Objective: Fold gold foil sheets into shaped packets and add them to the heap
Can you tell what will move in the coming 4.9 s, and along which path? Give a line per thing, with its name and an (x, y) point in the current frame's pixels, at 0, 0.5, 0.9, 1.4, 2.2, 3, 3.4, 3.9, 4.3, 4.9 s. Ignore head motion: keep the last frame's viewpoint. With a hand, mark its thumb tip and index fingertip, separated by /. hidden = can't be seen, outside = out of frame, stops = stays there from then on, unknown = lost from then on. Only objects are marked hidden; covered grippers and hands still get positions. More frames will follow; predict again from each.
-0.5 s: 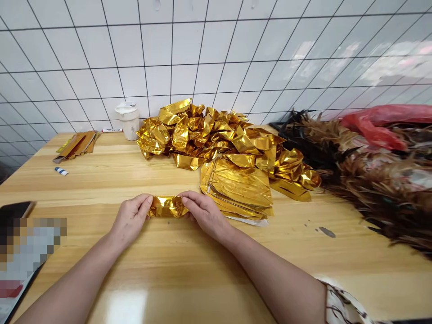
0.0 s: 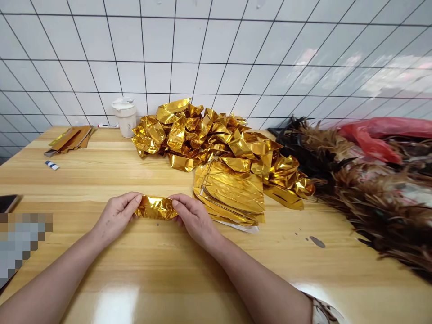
gold foil packet: (157, 208) (158, 203) (174, 180) (234, 108) hidden hidden hidden hidden hidden hidden
gold foil sheet with pale backing: hidden hidden hidden hidden (227, 184) (144, 189) (150, 191) (152, 190) stops
left hand: (147, 197)/(144, 209) (148, 196)/(148, 200) (145, 192)/(148, 186) (145, 191)/(150, 192) (144, 192)/(146, 200) (143, 189)/(141, 195) (139, 184)/(139, 187) (135, 179)/(130, 167) (137, 191)/(137, 176) (134, 190)/(135, 178)
right hand: (172, 199)/(164, 203) (172, 196)/(166, 199) (184, 180)/(186, 185) (246, 111)/(236, 112) (214, 192)/(209, 196) (138, 219)/(133, 215) (174, 178)/(176, 172) (167, 188)/(168, 172) (167, 192)/(168, 178) (170, 188)/(170, 176)

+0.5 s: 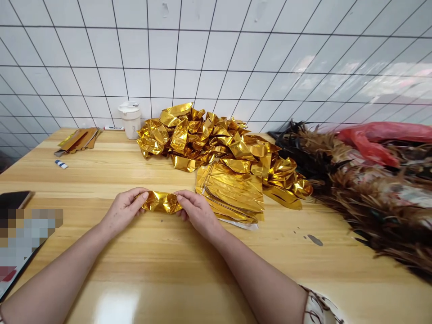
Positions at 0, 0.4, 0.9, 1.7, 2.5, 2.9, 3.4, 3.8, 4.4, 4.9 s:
gold foil packet: (162, 202) (177, 180) (234, 113) hidden hidden hidden hidden hidden hidden hidden
gold foil sheet with pale backing: hidden hidden hidden (228, 185) (149, 187) (154, 190) (156, 189) (156, 188) stops
left hand: (153, 194)/(152, 198) (150, 190)/(152, 185) (150, 190)/(155, 191) (150, 191)/(150, 199) (148, 187)/(146, 194) (144, 183)/(144, 186) (140, 179)/(135, 167) (143, 189)/(142, 176) (140, 188)/(140, 177) (136, 183)/(139, 181)
right hand: (176, 195)/(170, 198) (187, 180)/(189, 184) (245, 116)/(236, 116) (215, 193)/(210, 197) (144, 216)/(138, 213) (177, 178)/(179, 173) (171, 187)/(171, 173) (171, 191)/(172, 178) (174, 187)/(174, 176) (175, 186)/(172, 187)

